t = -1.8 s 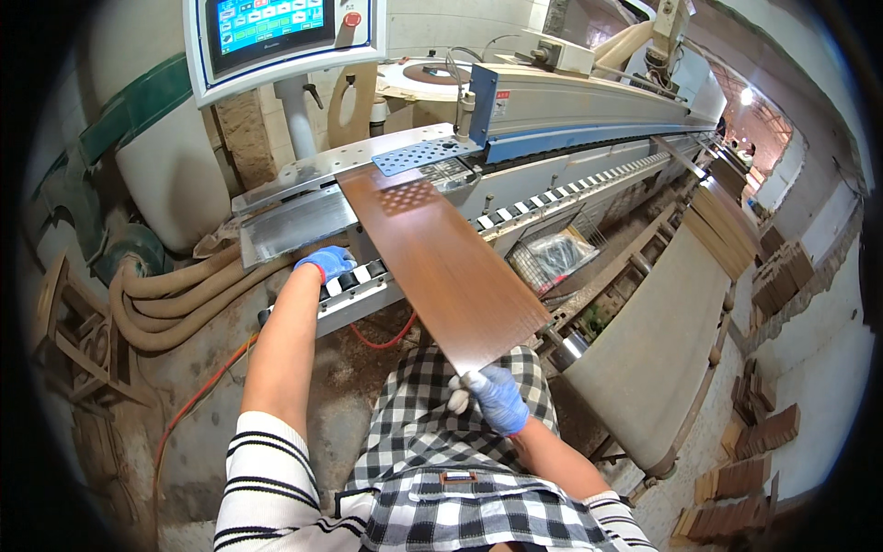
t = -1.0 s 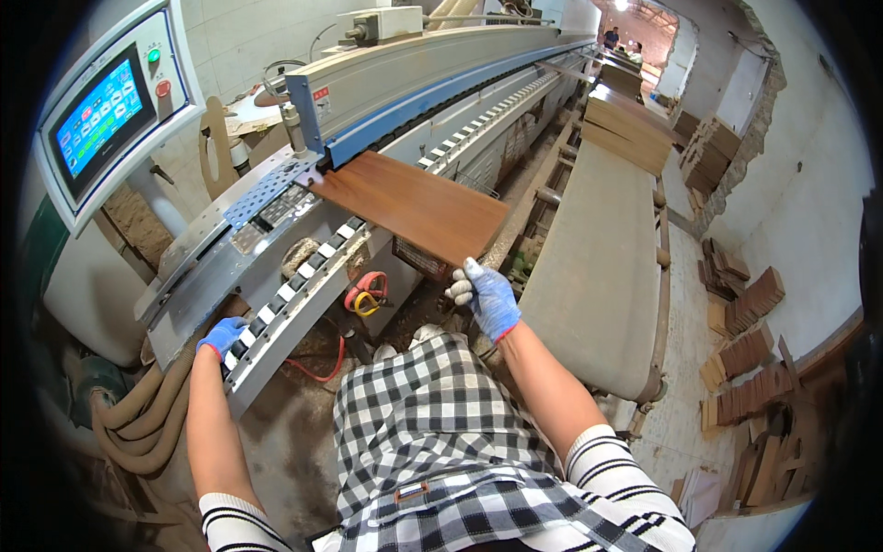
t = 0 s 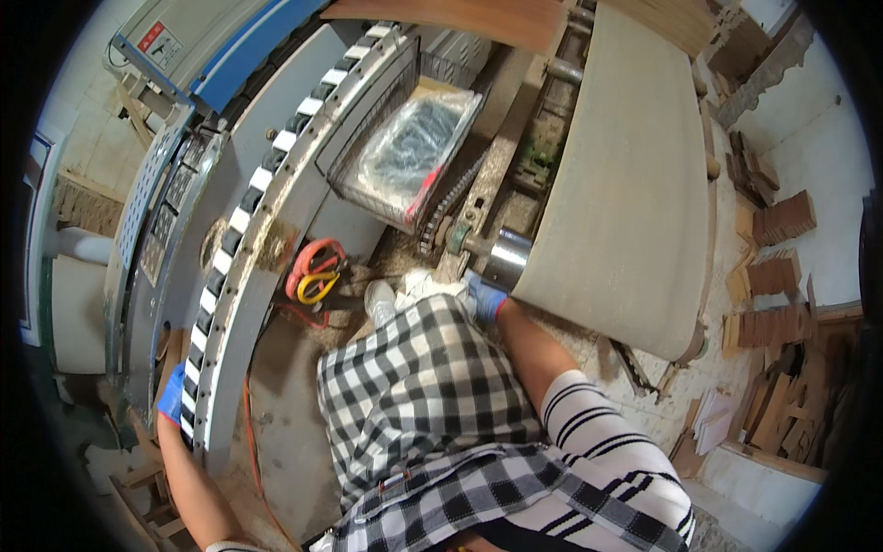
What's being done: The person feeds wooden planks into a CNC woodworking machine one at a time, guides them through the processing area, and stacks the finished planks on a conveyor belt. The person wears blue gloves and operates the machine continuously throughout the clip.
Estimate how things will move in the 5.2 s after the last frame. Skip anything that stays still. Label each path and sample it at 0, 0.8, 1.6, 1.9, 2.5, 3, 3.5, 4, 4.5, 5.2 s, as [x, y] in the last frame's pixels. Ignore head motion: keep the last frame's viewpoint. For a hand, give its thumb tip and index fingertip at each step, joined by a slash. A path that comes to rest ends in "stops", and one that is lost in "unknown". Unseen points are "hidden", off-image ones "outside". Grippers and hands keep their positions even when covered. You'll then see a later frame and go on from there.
left hand: [180, 367]/[189, 363] [203, 365]/[208, 353] [205, 363]/[207, 351] [205, 361]/[208, 350] stops
right hand: [463, 274]/[452, 288] [465, 280]/[468, 274] [459, 279]/[462, 276] [459, 277]/[463, 276] [461, 273]/[464, 273] [467, 274]/[471, 269] [464, 282]/[468, 277] [462, 280]/[466, 274] [462, 282]/[466, 275] [464, 269]/[468, 266]

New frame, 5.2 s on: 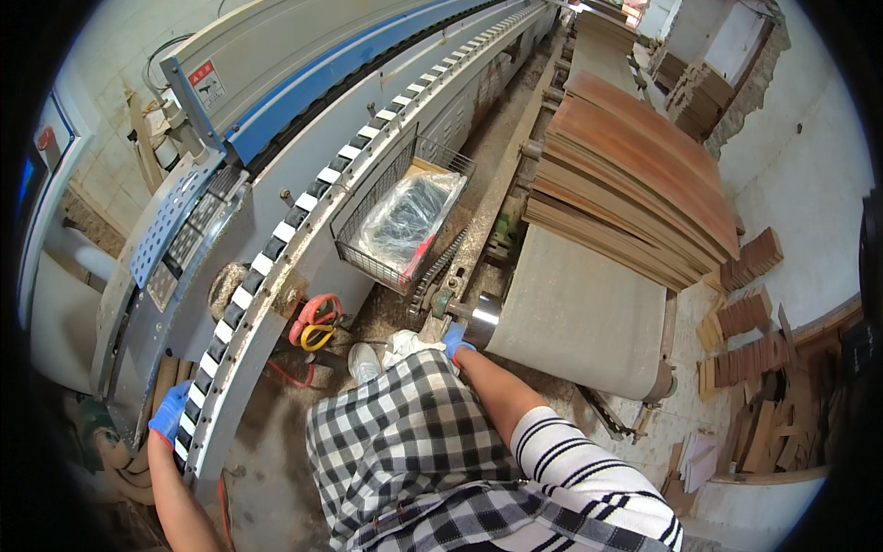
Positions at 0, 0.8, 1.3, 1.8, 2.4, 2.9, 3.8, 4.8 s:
brown wooden plank: [646, 166] [646, 166] [646, 166] [646, 166] [662, 265] [710, 349] [691, 330] [568, 363]
left hand: [186, 398]/[191, 388] [181, 400]/[190, 392] [190, 393]/[195, 387] [199, 375]/[204, 370] [199, 358]/[206, 356] [199, 363]/[206, 362] [200, 358]/[207, 356] [203, 374]/[207, 373]
right hand: [441, 337]/[445, 334] [439, 340]/[442, 339] [443, 343]/[443, 340] [640, 346]/[652, 320] [731, 334]/[733, 325] [742, 391]/[790, 378] [758, 375]/[792, 366] [636, 431]/[618, 398]

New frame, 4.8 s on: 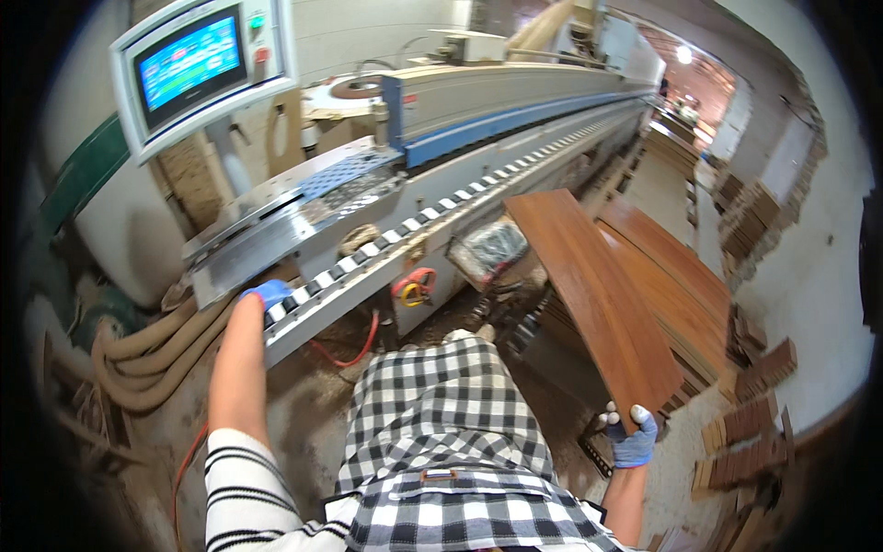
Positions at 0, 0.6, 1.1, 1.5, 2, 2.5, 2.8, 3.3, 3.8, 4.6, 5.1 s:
brown wooden plank: [596, 297] [359, 273] [359, 252] [428, 220] [568, 132] stops
brown wooden plank: [665, 301] [665, 301] [665, 301] [665, 301] [665, 301] [665, 301] [661, 279] [653, 290] [649, 296] [371, 279] [350, 273]
right hand: [636, 407]/[623, 386] [434, 358]/[421, 359] [432, 329]/[424, 324] [490, 271]/[485, 276] [636, 337]/[647, 322] [718, 367]/[713, 369] [724, 363]/[721, 362] [715, 379]/[713, 377] [684, 385]/[678, 377] [452, 351]/[441, 357] [405, 378]/[393, 393]

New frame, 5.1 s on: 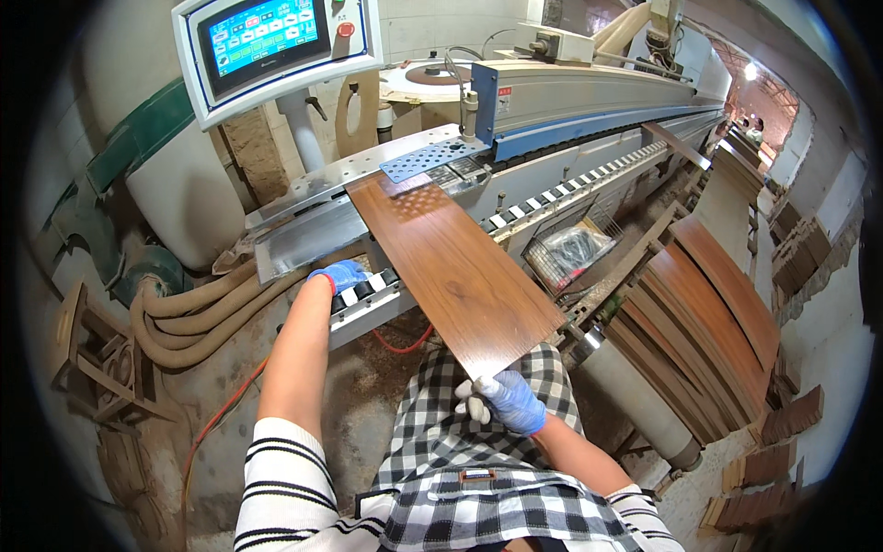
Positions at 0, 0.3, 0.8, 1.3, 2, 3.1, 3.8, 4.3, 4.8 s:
brown wooden plank: [453, 268] [460, 267] [505, 246] [568, 222] [681, 157] stops
brown wooden plank: [715, 317] [715, 317] [715, 317] [715, 317] [698, 308] [714, 335] [600, 301] [457, 273] [468, 263]
left hand: [368, 280]/[366, 276] [368, 278]/[363, 277] [365, 276]/[362, 273] [355, 276]/[354, 275] [328, 275]/[332, 276] [352, 270]/[352, 269] [365, 273]/[365, 273] [373, 275]/[367, 273] [375, 272]/[365, 270]
right hand: [480, 378]/[462, 390] [485, 373]/[465, 391] [541, 332]/[518, 349] [589, 286]/[569, 298] [745, 322]/[751, 318] [743, 424]/[742, 419] [641, 409]/[629, 390] [508, 370]/[490, 370] [505, 368]/[486, 371]

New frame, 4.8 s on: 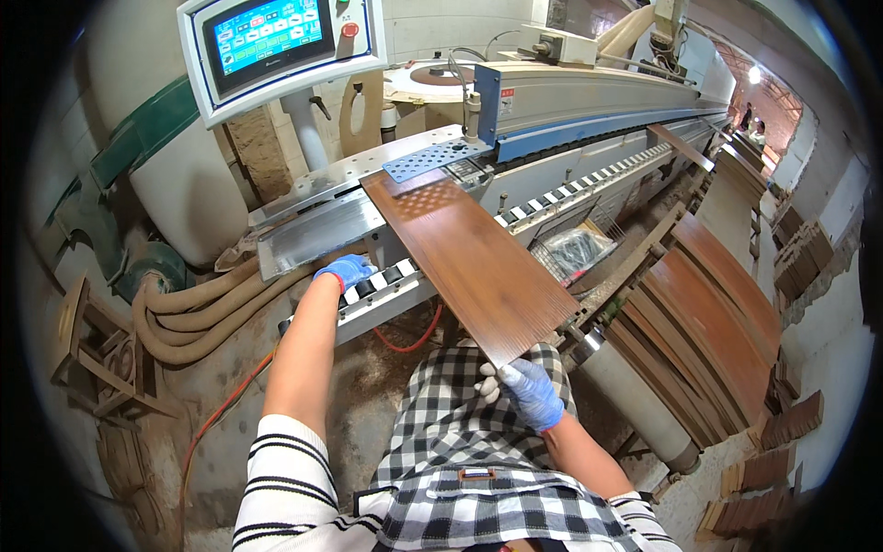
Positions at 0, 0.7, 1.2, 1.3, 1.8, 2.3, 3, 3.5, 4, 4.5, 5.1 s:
brown wooden plank: [466, 262] [536, 230] [704, 149] stops
brown wooden plank: [715, 320] [715, 320] [715, 320] [715, 320] [715, 331] [704, 335] [499, 279] [447, 272] [487, 251] [552, 224] [658, 197]
left hand: [377, 271]/[366, 269] [371, 271]/[367, 269] [360, 271]/[359, 273] [354, 270]/[355, 269] [351, 264]/[352, 264] [357, 270]/[358, 271] [370, 274]/[368, 273] [375, 271]/[365, 269] [374, 270]/[366, 268] [371, 273]/[366, 272] [354, 269]/[354, 267]
right hand: [503, 367]/[485, 370] [574, 311]/[561, 316] [663, 340]/[662, 327] [709, 378]/[721, 367] [749, 419]/[753, 421] [703, 432]/[695, 425] [544, 371]/[523, 381] [467, 357]/[459, 382] [515, 325]/[507, 340] [586, 273]/[572, 289] [750, 414]/[756, 415]

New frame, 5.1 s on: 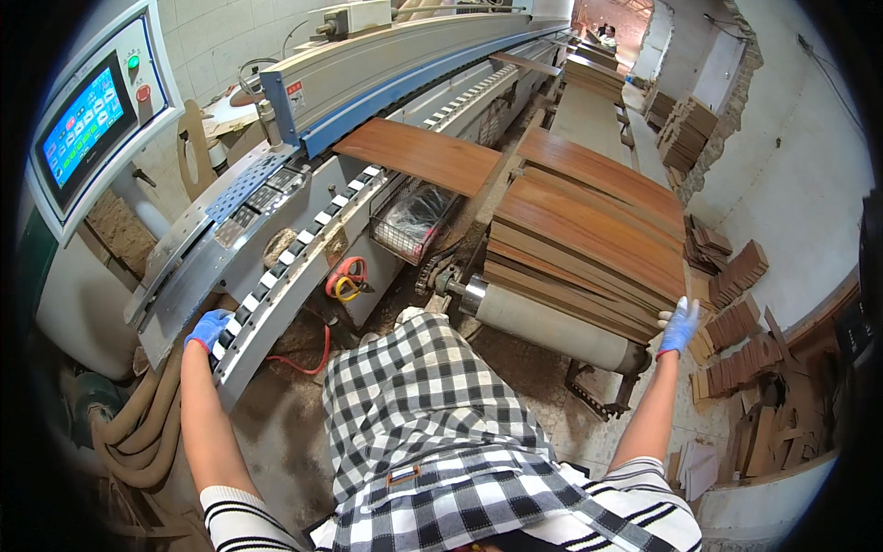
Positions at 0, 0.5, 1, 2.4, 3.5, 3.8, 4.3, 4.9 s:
brown wooden plank: [596, 232] [589, 244] [462, 256] [263, 278] [427, 108] stops
brown wooden plank: hidden hidden [585, 233] [585, 233] [585, 233] [594, 238] [583, 249] [397, 261]
right hand: [680, 296]/[689, 294] [663, 320]/[660, 316] [584, 343]/[565, 331] [369, 322]/[367, 336] [556, 261]/[555, 248] [682, 297]/[686, 296] [649, 328]/[644, 321] [527, 340]/[506, 332]

